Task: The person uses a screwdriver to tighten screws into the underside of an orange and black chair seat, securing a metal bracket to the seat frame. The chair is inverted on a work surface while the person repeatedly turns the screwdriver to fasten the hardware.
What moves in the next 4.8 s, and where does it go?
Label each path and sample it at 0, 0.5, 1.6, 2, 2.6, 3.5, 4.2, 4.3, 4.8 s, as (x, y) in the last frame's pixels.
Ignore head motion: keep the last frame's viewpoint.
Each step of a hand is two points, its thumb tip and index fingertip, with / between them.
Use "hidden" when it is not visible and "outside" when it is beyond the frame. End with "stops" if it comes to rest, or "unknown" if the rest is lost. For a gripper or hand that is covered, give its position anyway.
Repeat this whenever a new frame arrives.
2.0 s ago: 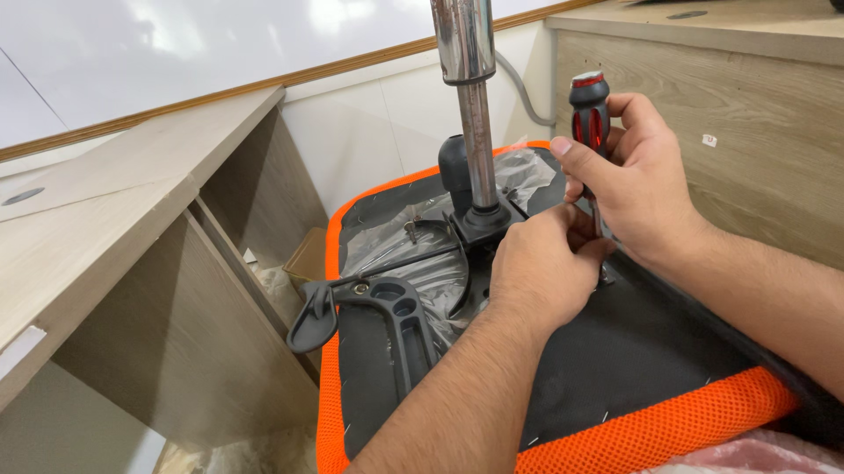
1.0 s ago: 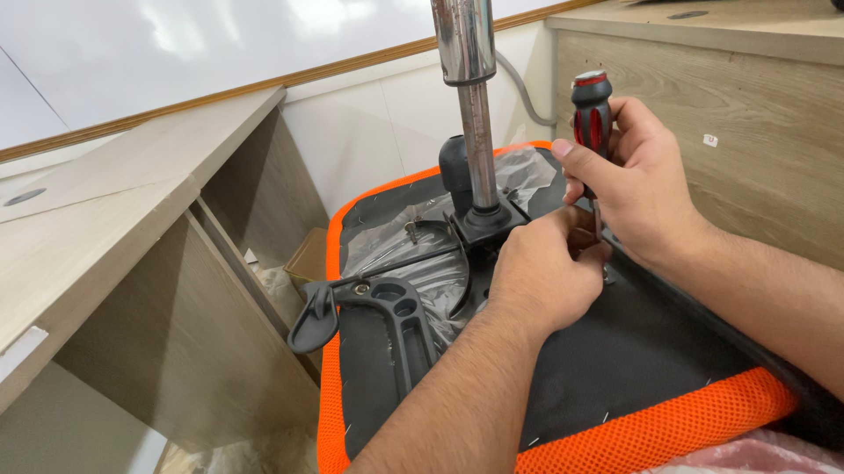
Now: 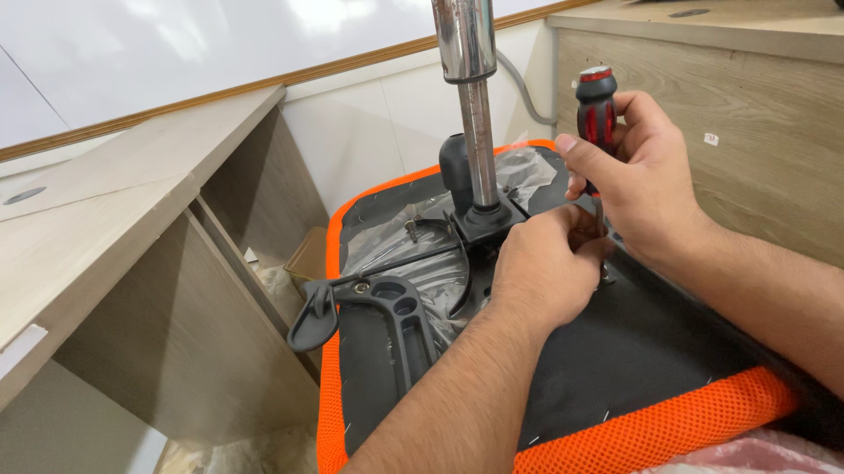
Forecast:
right hand: (564, 140)/(585, 118) (566, 140)/(587, 119) (563, 138)/(581, 119) (567, 132)/(581, 118) (568, 131)/(586, 112) (593, 112)/(580, 110) (607, 106)/(581, 121) (604, 111)/(584, 116) (580, 116)/(584, 104)

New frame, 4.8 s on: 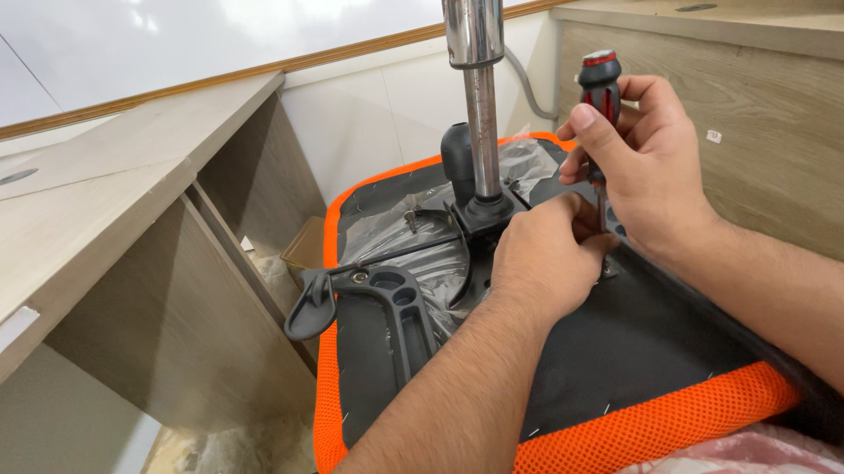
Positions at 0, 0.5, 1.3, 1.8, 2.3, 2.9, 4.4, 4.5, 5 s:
left hand: (611, 244)/(593, 237) (609, 250)/(599, 236) (610, 266)/(599, 244) stops
right hand: (591, 104)/(594, 93) (608, 98)/(592, 98) (616, 90)/(605, 89) (613, 92)/(591, 102) (619, 90)/(584, 109) (618, 92)/(600, 98) (635, 81)/(597, 108) stops

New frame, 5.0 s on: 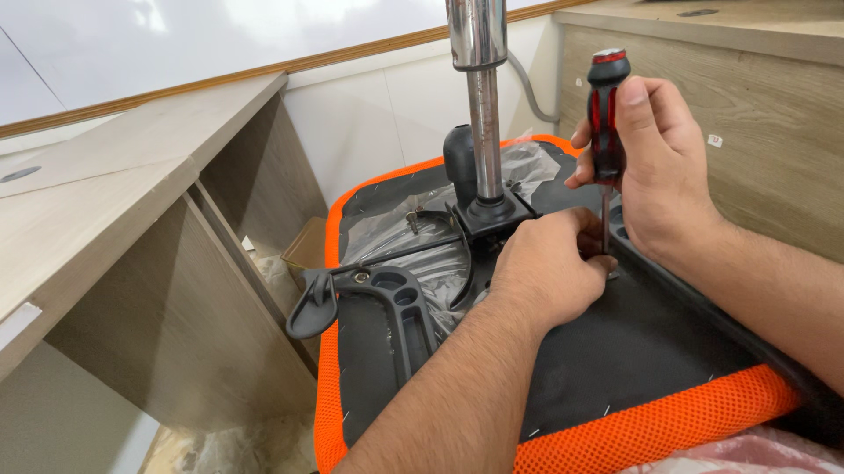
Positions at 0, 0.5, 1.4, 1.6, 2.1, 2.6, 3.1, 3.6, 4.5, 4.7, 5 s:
red and black screwdriver: (607, 142) (601, 144) (600, 145) (606, 141) (599, 141) (600, 144) (602, 137) (599, 135) (604, 130) (603, 132) (593, 130)
left hand: (608, 268)/(602, 243) (609, 267)/(601, 243) (610, 251)/(601, 238) (609, 250)/(602, 235) (615, 252)/(601, 242) (619, 243)/(600, 237) (620, 246)/(600, 241) (616, 254)/(596, 245) (613, 251)/(599, 243) (615, 251)/(601, 239) (610, 256)/(592, 248)
right hand: (636, 85)/(603, 107) (623, 88)/(603, 102) (610, 99)/(597, 106) (625, 90)/(589, 107) (618, 95)/(591, 106) (602, 104)/(593, 98) (601, 108)/(597, 92) (596, 113)/(600, 92) (588, 116)/(596, 96) (590, 115)/(593, 100) (577, 124)/(587, 100)

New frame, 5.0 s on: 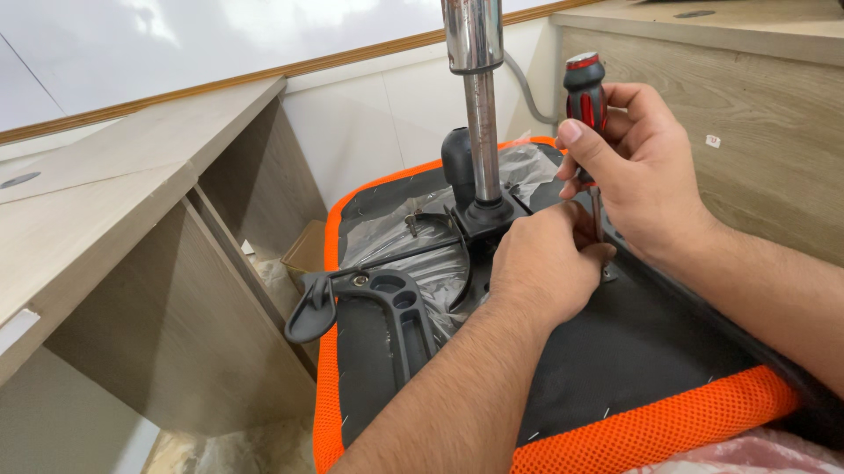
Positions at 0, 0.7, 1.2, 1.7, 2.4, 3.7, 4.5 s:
red and black screwdriver: (588, 132) (596, 131) (590, 130) (607, 137) (619, 136) (622, 134) (612, 138)
left hand: (607, 257)/(589, 249) (612, 246)/(600, 240) (606, 247)/(589, 242) (604, 274)/(593, 255) (578, 244)/(575, 216) (575, 264)/(583, 220) (589, 268)/(583, 234)
right hand: (572, 126)/(582, 102) (576, 122)/(588, 100) (568, 131)/(585, 103) (585, 122)/(590, 104) (621, 94)/(619, 88) (615, 98)/(615, 83) (615, 98)/(602, 81)

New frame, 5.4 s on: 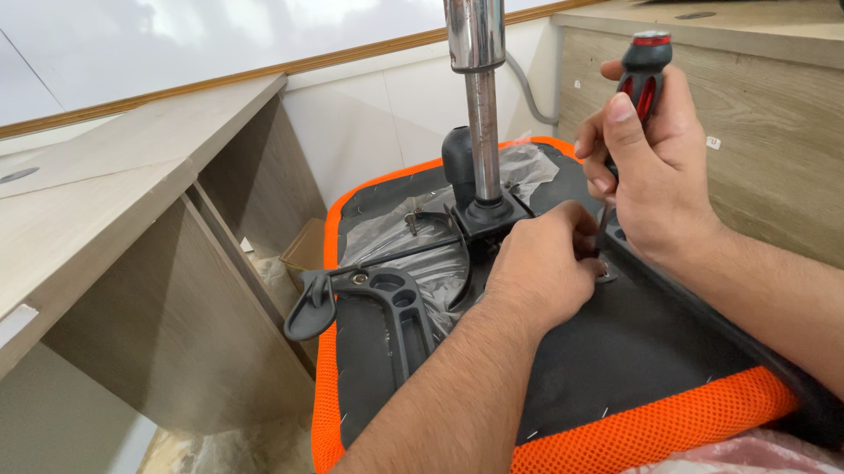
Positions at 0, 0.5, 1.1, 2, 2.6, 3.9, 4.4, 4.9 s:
red and black screwdriver: (622, 137) (619, 138) (616, 140) (610, 141) (620, 148) (627, 160) (620, 158) (616, 157)
left hand: (599, 271)/(590, 240) (600, 273)/(596, 241) (598, 270)/(594, 233) (604, 269)/(596, 235) (536, 261)/(540, 225) (588, 258)/(587, 245) (596, 262)/(602, 256) (591, 269)/(596, 256)
right hand: (620, 95)/(607, 74) (612, 99)/(600, 77) (611, 100)/(597, 84) (597, 110)/(583, 109) (618, 100)/(600, 121) (680, 79)/(613, 130) (663, 78)/(599, 134) (657, 78)/(595, 137)

